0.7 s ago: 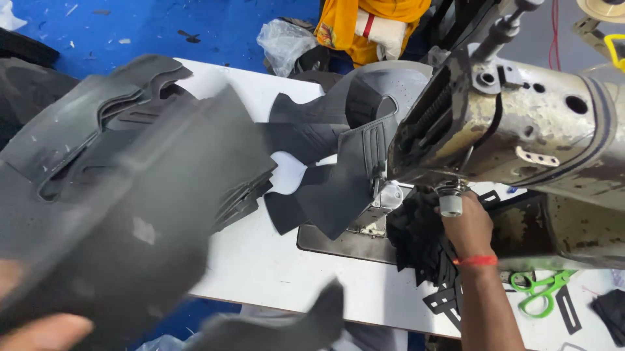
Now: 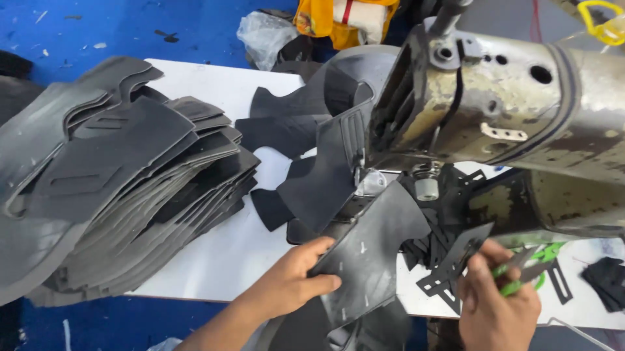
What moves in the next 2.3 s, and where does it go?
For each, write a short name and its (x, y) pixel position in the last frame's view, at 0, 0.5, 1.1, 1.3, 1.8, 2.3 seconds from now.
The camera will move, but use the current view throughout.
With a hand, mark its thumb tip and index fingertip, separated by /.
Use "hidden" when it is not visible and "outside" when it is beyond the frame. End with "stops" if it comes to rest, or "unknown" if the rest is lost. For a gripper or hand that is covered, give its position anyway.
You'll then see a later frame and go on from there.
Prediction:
dark grey shoe upper panel: (366, 263) (365, 268) (375, 275) (372, 275) (379, 266) (374, 259)
small black slotted trim piece: (462, 253) (368, 284) (360, 284) (359, 284) (360, 282) (351, 276)
green thread snips: (516, 274) (411, 302) (432, 312) (432, 303) (400, 305) (394, 292)
left hand: (339, 284)/(349, 257) (347, 285)/(361, 264) (355, 282)/(356, 255) (353, 280)/(360, 262) (356, 281)/(357, 245) (352, 249)/(343, 245)
right hand: (477, 261)/(482, 252) (380, 292)/(388, 279) (408, 291)/(410, 283) (413, 292)/(407, 277) (372, 303)/(369, 277) (362, 297)/(365, 268)

